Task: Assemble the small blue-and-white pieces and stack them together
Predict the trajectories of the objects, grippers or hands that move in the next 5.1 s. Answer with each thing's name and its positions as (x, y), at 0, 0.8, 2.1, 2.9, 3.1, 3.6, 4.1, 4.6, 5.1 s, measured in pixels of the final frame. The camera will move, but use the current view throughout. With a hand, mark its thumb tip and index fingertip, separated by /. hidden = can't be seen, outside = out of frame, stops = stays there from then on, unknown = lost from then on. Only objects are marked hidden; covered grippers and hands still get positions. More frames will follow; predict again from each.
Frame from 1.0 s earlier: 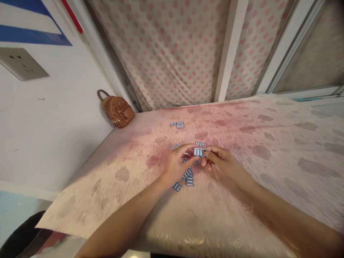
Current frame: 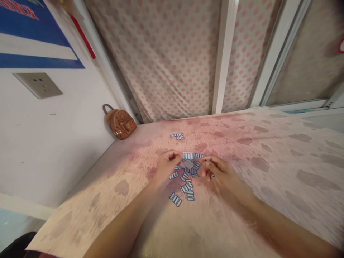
blue-and-white striped piece: (188, 156) (173, 138) stops
left hand: (184, 155)/(183, 158) (171, 138)/(167, 141) (171, 155)/(173, 156) (188, 162)/(185, 162) (190, 159)/(187, 160) (183, 162)/(180, 161) (185, 165)/(181, 161) (186, 165)/(183, 163) (180, 162)/(182, 162)
right hand: (203, 160)/(201, 163) (204, 161)/(202, 166) (208, 155)/(206, 154) (201, 161)/(196, 160) (199, 154)/(194, 156) (200, 152)/(201, 163) (209, 148)/(207, 156) (207, 151)/(205, 160) (205, 154)/(203, 160)

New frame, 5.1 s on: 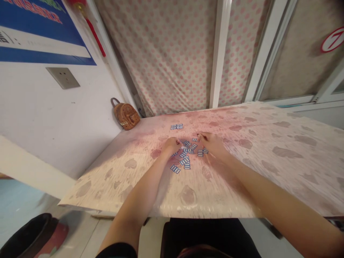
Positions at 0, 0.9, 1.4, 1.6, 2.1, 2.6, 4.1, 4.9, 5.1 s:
blue-and-white striped piece: hidden (191, 133) (191, 134) (191, 134) (191, 135) (191, 135) (179, 142) (189, 143) (188, 142)
blue-and-white striped piece: hidden hidden hidden hidden hidden hidden (201, 135) (190, 138) (188, 137)
left hand: (180, 146)/(181, 147) (186, 130)/(189, 132) (189, 131)/(189, 136) (189, 131)/(190, 138) (190, 132)/(192, 133) (192, 134)/(192, 132) (177, 144)/(174, 143) (190, 141)/(188, 140) (188, 137)/(186, 139)
right hand: (200, 136)/(199, 142) (194, 136)/(195, 142) (195, 136)/(195, 143) (195, 137)/(193, 140) (196, 137)/(192, 137) (196, 136)/(192, 136) (203, 133)/(205, 134) (192, 141)/(195, 143) (193, 141)/(195, 143)

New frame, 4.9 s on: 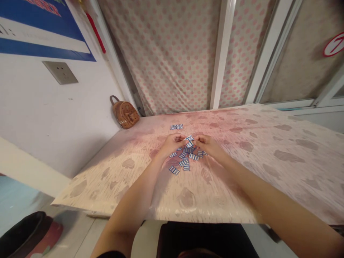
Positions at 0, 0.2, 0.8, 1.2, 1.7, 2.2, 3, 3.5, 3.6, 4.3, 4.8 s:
left hand: (190, 142)/(187, 141) (188, 137)/(186, 139) (191, 138)/(189, 140) (193, 140)/(192, 140) (193, 141)/(192, 140) (192, 139)/(190, 141) (183, 139)/(183, 140) (187, 141)/(188, 142) stops
right hand: (192, 142)/(195, 144) (193, 142)/(195, 144) (197, 139)/(199, 141) (197, 139)/(199, 141) (195, 140)/(196, 142) (197, 138)/(197, 141) (193, 150)/(194, 151) (196, 142)/(195, 144) (196, 142)/(197, 144) (195, 142)/(198, 145) (194, 145)/(190, 140)

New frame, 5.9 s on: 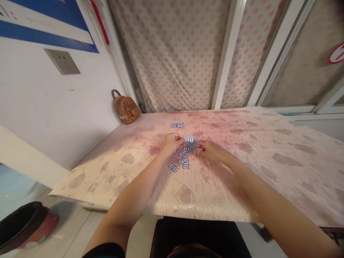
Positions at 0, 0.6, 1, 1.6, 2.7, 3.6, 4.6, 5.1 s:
blue-and-white striped piece: (199, 152) (199, 151) (197, 136) (196, 139) (196, 139) hidden hidden hidden
left hand: (184, 139)/(185, 141) (186, 141)/(185, 142) (186, 140)/(187, 141) (190, 140)/(191, 142) (192, 139)/(192, 140) (186, 137)/(186, 138) (192, 139)/(192, 140) (194, 139)/(192, 141)
right hand: (199, 153)/(198, 151) (199, 147)/(196, 151) (200, 136)/(200, 138) (195, 140)/(199, 140) (198, 138)/(201, 141) (198, 149)/(202, 150) (199, 137)/(199, 137) (198, 138)/(198, 136)

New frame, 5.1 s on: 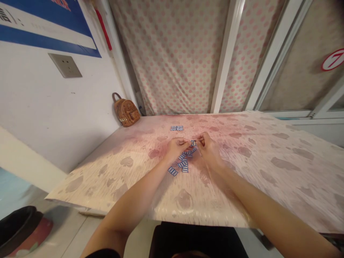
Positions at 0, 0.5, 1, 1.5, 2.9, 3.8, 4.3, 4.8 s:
blue-and-white striped piece: (193, 143) (193, 142) (186, 138) (174, 132) stops
blue-and-white striped piece: hidden hidden hidden hidden hidden (198, 143) (198, 136) (196, 140)
left hand: (193, 142)/(192, 145) (190, 141)/(189, 143) (181, 138)/(181, 140) (173, 133)/(170, 133) (194, 143)/(192, 141) (188, 144)/(189, 142) (193, 140)/(188, 142) (196, 143)/(194, 143)
right hand: (197, 141)/(198, 140) (194, 145)/(192, 137) (196, 143)/(195, 135) (200, 141)/(198, 136) (204, 150)/(205, 150) (202, 144)/(199, 141) (198, 138)/(201, 142) (196, 141)/(198, 142)

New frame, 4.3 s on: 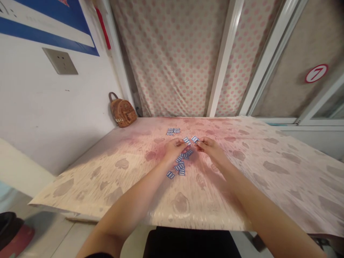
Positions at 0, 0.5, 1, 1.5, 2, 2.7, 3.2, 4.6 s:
blue-and-white striped piece: (187, 140) (190, 142) (193, 143) (191, 144) (192, 143) (191, 142) (191, 143) (185, 140)
left hand: (190, 143)/(185, 145) (193, 146)/(191, 145) (193, 144)/(190, 145) (191, 144)/(189, 145) (191, 143)/(190, 144) (190, 143)/(189, 144) (188, 142)/(188, 144) (181, 139)/(182, 141)
right hand: (195, 141)/(198, 145) (193, 144)/(195, 145) (198, 142)/(195, 144) (196, 144)/(192, 142) (193, 147)/(190, 141) (193, 146)/(190, 141) (193, 144)/(192, 142) (196, 146)/(195, 146)

